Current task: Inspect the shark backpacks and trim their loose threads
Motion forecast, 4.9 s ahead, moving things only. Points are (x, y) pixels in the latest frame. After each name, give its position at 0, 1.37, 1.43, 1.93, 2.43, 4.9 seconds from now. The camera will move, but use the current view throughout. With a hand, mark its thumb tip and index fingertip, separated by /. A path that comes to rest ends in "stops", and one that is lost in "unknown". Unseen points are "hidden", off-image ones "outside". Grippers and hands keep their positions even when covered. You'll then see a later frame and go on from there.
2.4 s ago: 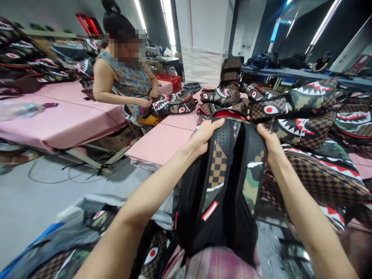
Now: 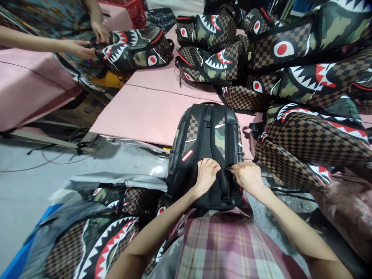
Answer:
checkered camo shark backpack: (206, 153) (210, 163) (209, 160) (213, 140) (213, 136) (213, 148)
small black thread snips: (231, 168) (247, 128) (252, 120) (245, 117) hidden (256, 126)
right hand: (232, 170)/(235, 171) (238, 131)/(239, 134) (243, 120)/(243, 124) (240, 121)/(240, 119) (253, 116)/(246, 123) (248, 125)/(249, 126)

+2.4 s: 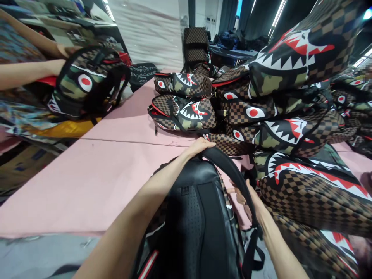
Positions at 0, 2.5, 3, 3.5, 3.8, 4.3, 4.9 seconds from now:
checkered camo shark backpack: (192, 221) (196, 226) (180, 239) (167, 248) (170, 233) (179, 225) (183, 225)
small black thread snips: hidden (247, 188) (215, 177) (180, 165) (185, 155) stops
right hand: (241, 180)/(235, 187) (237, 188)/(239, 184) unknown

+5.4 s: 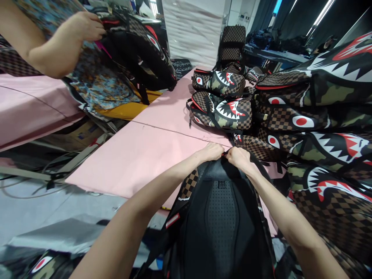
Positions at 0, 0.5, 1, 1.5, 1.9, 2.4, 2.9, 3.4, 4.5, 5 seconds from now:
checkered camo shark backpack: (221, 219) (221, 220) (224, 255) (234, 263) (236, 258) (238, 256) (235, 257) (241, 278) outside outside
small black thread snips: (225, 153) (233, 159) (236, 194) (254, 238) (253, 237) (257, 195) (257, 202) (257, 211) hidden hidden
left hand: (220, 154)/(219, 155) (206, 154)/(214, 146) (224, 182)/(213, 186) (225, 203)/(222, 208) (241, 212)/(243, 213) (235, 201)/(235, 205) (235, 201)/(235, 203) (236, 224)/(230, 220) outside unknown
right hand: (228, 155)/(230, 157) (229, 161)/(230, 158) (236, 198)/(243, 198) (256, 233)/(250, 230) (252, 230)/(249, 227) (254, 203)/(254, 189) (245, 201)/(246, 201) (257, 217)/(254, 211) outside outside

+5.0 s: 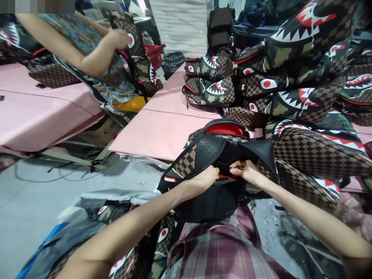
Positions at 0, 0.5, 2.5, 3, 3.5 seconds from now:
checkered camo shark backpack: (214, 172) (213, 171) (219, 162) (218, 162) (227, 163)
small black thread snips: hidden hidden (261, 187) (261, 186) (277, 179)
right hand: (230, 172)/(230, 172) (227, 172)/(227, 174) (256, 185)/(258, 191) (259, 182)/(262, 190) (266, 177)/(270, 182)

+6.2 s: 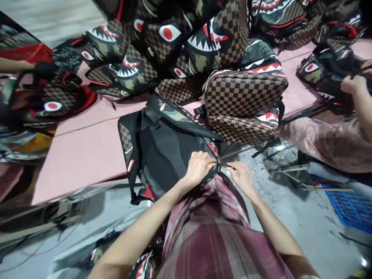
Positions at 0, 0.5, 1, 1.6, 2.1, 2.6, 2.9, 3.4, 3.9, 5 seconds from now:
checkered camo shark backpack: (169, 149) (172, 149) (169, 149) (170, 151) (167, 154) (165, 156) (152, 160) (151, 160) (147, 161) (151, 160)
small black thread snips: (227, 167) (230, 167) (233, 167) (221, 164) (202, 174) (180, 184) (164, 192) (172, 179) (172, 180) (146, 177)
left hand: (216, 164)/(216, 163) (220, 162)/(219, 163) (183, 182)/(185, 197) (149, 182)/(154, 179) (148, 188)/(158, 184) (175, 207)/(176, 194) (180, 213)/(180, 198) (175, 214)/(181, 201) (158, 223)/(162, 226) (139, 183)/(142, 181)
right hand: (227, 168)/(226, 166) (226, 169)/(225, 168) (231, 168)/(230, 166) (220, 160)/(222, 159) (218, 159)/(221, 159) (213, 155)/(219, 155) (160, 201)/(165, 182) (170, 187)/(168, 177) (169, 190)/(168, 177) (148, 177)/(150, 174)

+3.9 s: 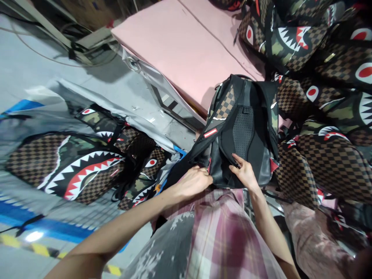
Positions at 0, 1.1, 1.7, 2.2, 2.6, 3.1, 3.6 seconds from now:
checkered camo shark backpack: (242, 133) (244, 135) (242, 136) (242, 137) (243, 139) (253, 145) (258, 144)
small black thread snips: (236, 162) (228, 141) (223, 139) (278, 184) (287, 181) (285, 148) hidden
left hand: (211, 182)/(210, 187) (218, 137)/(218, 137) (217, 136)/(217, 137) (243, 163)/(241, 160) (246, 160)/(243, 165) (214, 95)/(201, 79) (235, 127)/(224, 106)
right hand: (230, 167)/(231, 154) (231, 144)/(231, 142) (225, 139)/(225, 142) (279, 181)/(281, 178) (284, 181)/(285, 177) (275, 146)/(280, 139) (279, 153)/(276, 144)

